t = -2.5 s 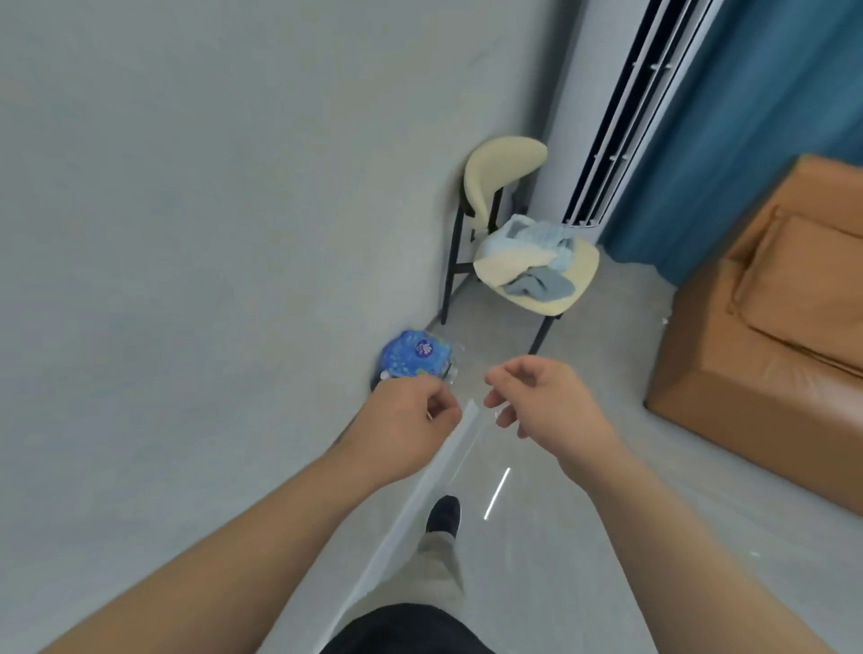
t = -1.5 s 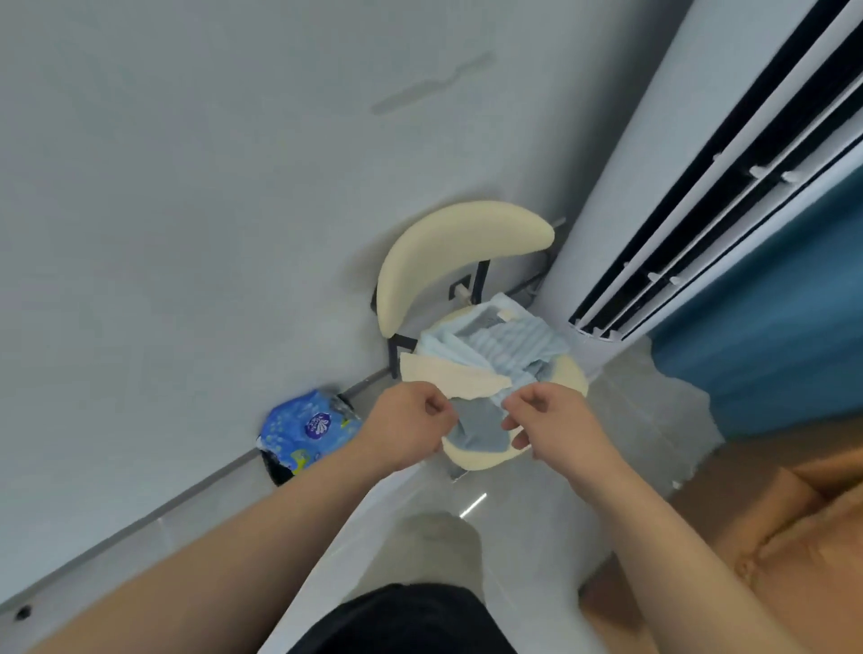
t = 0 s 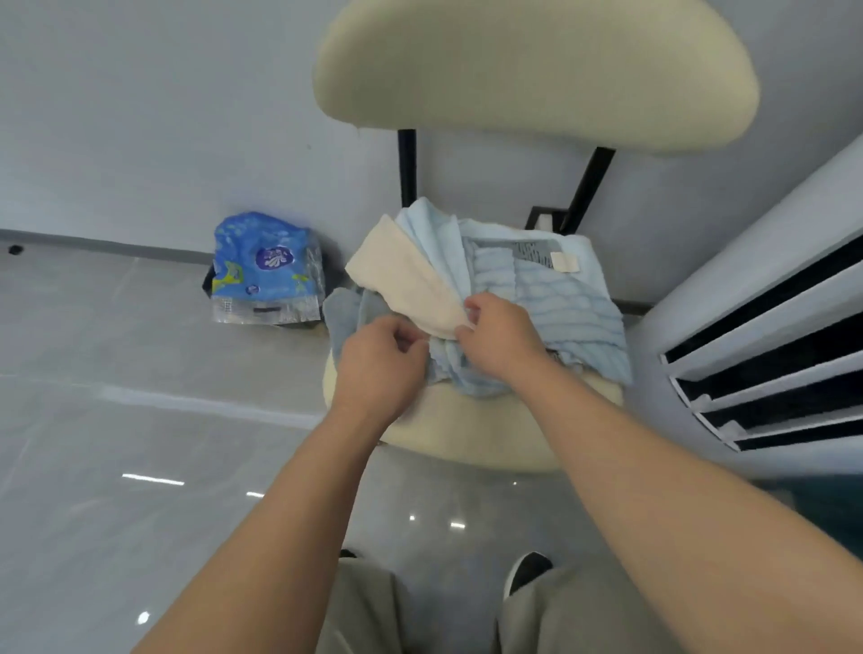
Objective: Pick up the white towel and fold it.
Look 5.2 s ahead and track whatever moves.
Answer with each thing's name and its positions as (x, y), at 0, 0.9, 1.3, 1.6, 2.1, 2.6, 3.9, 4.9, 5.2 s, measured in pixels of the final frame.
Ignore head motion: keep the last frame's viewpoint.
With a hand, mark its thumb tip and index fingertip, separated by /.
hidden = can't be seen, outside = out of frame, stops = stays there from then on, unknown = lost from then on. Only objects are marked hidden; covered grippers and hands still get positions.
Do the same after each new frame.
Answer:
white towel with red print: (409, 279) (387, 248) (389, 150) (411, 121) (480, 133) (494, 126) (491, 112) outside outside
left hand: (419, 342)/(422, 346) (426, 333)/(393, 291) (448, 245)/(372, 207) (455, 189)/(394, 185) (431, 199)/(442, 194) (450, 195)/(464, 168) outside unknown
right hand: (458, 327)/(465, 309) (412, 253)/(399, 251) (400, 69)/(392, 89) outside outside outside (551, 157)/(566, 84) unknown

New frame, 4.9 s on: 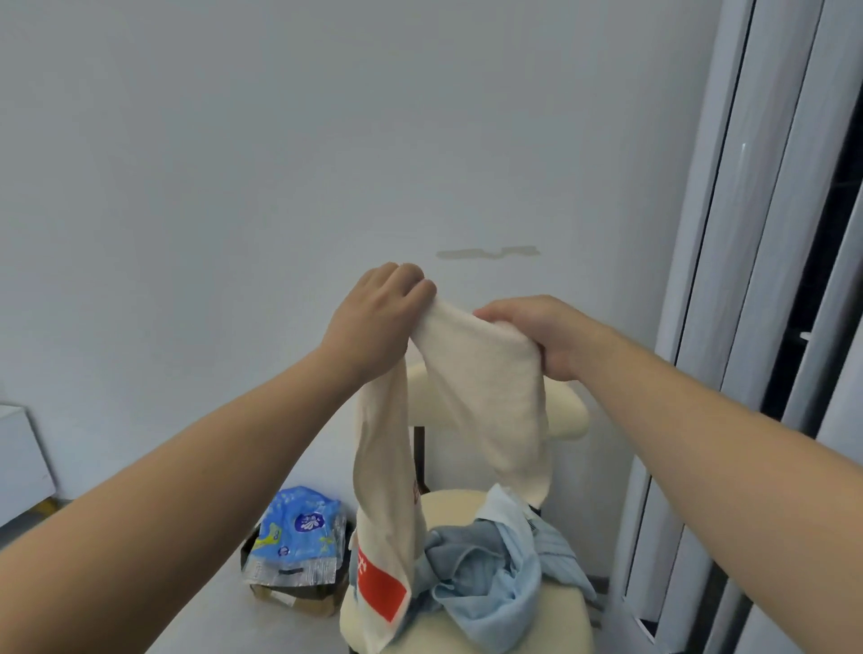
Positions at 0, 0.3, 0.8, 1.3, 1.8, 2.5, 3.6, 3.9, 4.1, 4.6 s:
white towel with red print: (431, 371) (437, 341) (429, 383) (449, 441) (458, 423) (468, 419) (496, 411) (492, 422) (494, 452) (497, 451)
left hand: (385, 316)/(412, 300) (396, 311)/(409, 289) (441, 354)/(419, 293) (474, 357)/(476, 359) (426, 350)/(429, 353) (421, 370)/(410, 392) (411, 381)/(397, 408) (379, 395)/(381, 403) (364, 401)/(380, 399) (390, 341)/(385, 348)
right hand: (471, 319)/(472, 327) (487, 271)/(481, 283) (446, 265)/(456, 275) (497, 232)/(493, 253) (520, 261)/(528, 270) (517, 263)/(511, 287) (561, 303)/(560, 316) (582, 314)/(579, 329) (590, 318)/(583, 331) (580, 339)/(604, 344)

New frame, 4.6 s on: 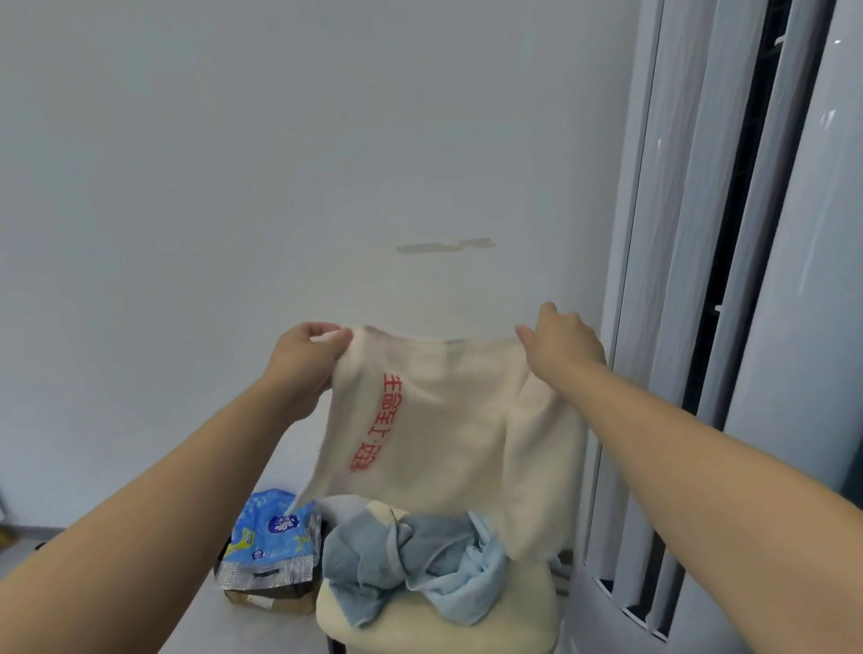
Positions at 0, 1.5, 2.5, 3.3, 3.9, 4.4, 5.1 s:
white towel with red print: (454, 432) (452, 505) (417, 490) (365, 485) (343, 466) (376, 444) (381, 458)
left hand: (347, 333)/(343, 340) (410, 358)/(413, 354) (400, 332)/(407, 329) (339, 303)/(358, 301) (249, 313)/(264, 305) (238, 330)/(251, 323) (258, 327)/(267, 320)
right hand: (527, 322)/(550, 326) (418, 345)/(429, 360) (420, 362)/(416, 354) (388, 489)/(394, 481) (445, 453)/(463, 447) (454, 335)/(467, 348) (479, 342)/(487, 354)

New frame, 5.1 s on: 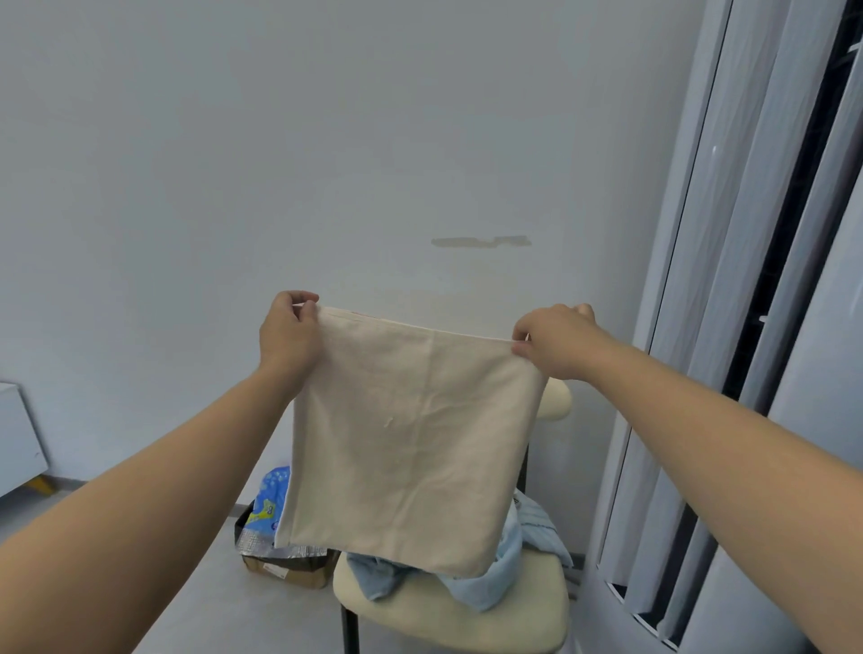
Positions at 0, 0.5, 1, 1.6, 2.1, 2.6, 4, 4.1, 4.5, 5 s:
white towel with red print: (411, 438) (413, 429) (426, 429) (459, 430) (458, 457) (473, 520) (452, 580) (451, 580) (454, 565) (462, 566)
left hand: (304, 304)/(313, 299) (303, 303)/(314, 299) (301, 304)/(307, 300) (325, 309)/(331, 303) (316, 319)/(330, 311) (330, 334)/(344, 312) (463, 466)/(464, 454) (463, 465)/(466, 456) (461, 460)/(475, 450) (469, 469)/(472, 477)
right hand: (514, 335)/(520, 347) (519, 337)/(533, 345) (539, 318)/(539, 326) (608, 304)/(595, 303) (626, 325)/(615, 323) (634, 331)/(611, 325) (479, 452)/(468, 452) (478, 453)/(468, 452) (473, 448)/(475, 447) (489, 457)/(492, 475)

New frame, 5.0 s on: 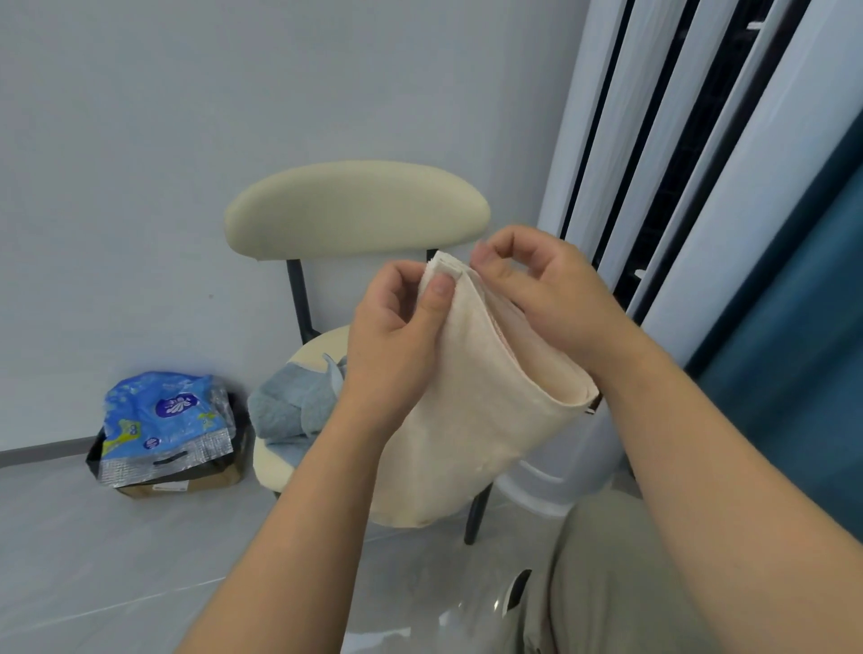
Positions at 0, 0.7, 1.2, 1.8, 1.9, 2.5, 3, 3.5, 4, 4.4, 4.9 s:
white towel with red print: (458, 398) (418, 364) (435, 381) (442, 363) (444, 378) (457, 359) (493, 266) (506, 259) (515, 238) (532, 226) (528, 236)
left hand: (442, 274)/(445, 287) (327, 234)/(334, 249) (337, 245)/(347, 259) (403, 255)/(411, 261) (419, 263)/(428, 267) (444, 305)/(416, 287) (442, 309)/(444, 307) (426, 373)/(429, 376) (458, 367)/(436, 338) (429, 343)/(425, 311) (420, 337)/(391, 313)
right hand: (473, 248)/(477, 274) (460, 269)/(521, 284) (465, 244)/(516, 254) (476, 280)/(479, 241) (447, 262)/(450, 236) (476, 196)/(479, 210) (490, 85)/(494, 94) (510, 67)/(515, 78) (535, 39)/(537, 56) (563, 14)/(567, 46) (589, 31)/(589, 59)

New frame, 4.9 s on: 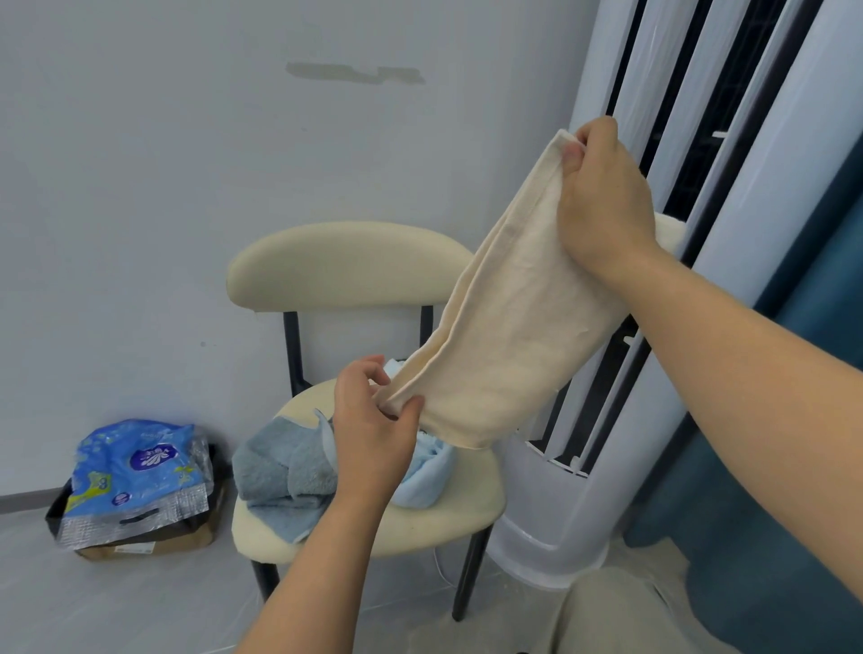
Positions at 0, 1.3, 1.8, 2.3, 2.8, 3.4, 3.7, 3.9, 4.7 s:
white towel with red print: (523, 307) (512, 323) (498, 322) (512, 339) (473, 314) (470, 334) (479, 340) (483, 338) (477, 321)
left hand: (416, 399)/(389, 376) (375, 374)/(397, 379) (419, 423)/(415, 415) (421, 422)/(410, 407) (401, 450)/(403, 442) (355, 397)/(369, 388) (346, 384)/(364, 392) (356, 383)/(376, 398) (375, 397)/(343, 384)
right hand: (577, 135)/(577, 156) (584, 156)/(578, 163) (561, 162)/(560, 166) (570, 227)/(565, 239) (527, 184)/(524, 181) (573, 234)/(561, 230) (583, 246)/(569, 245) (560, 232)/(566, 236) (514, 179)/(509, 178)

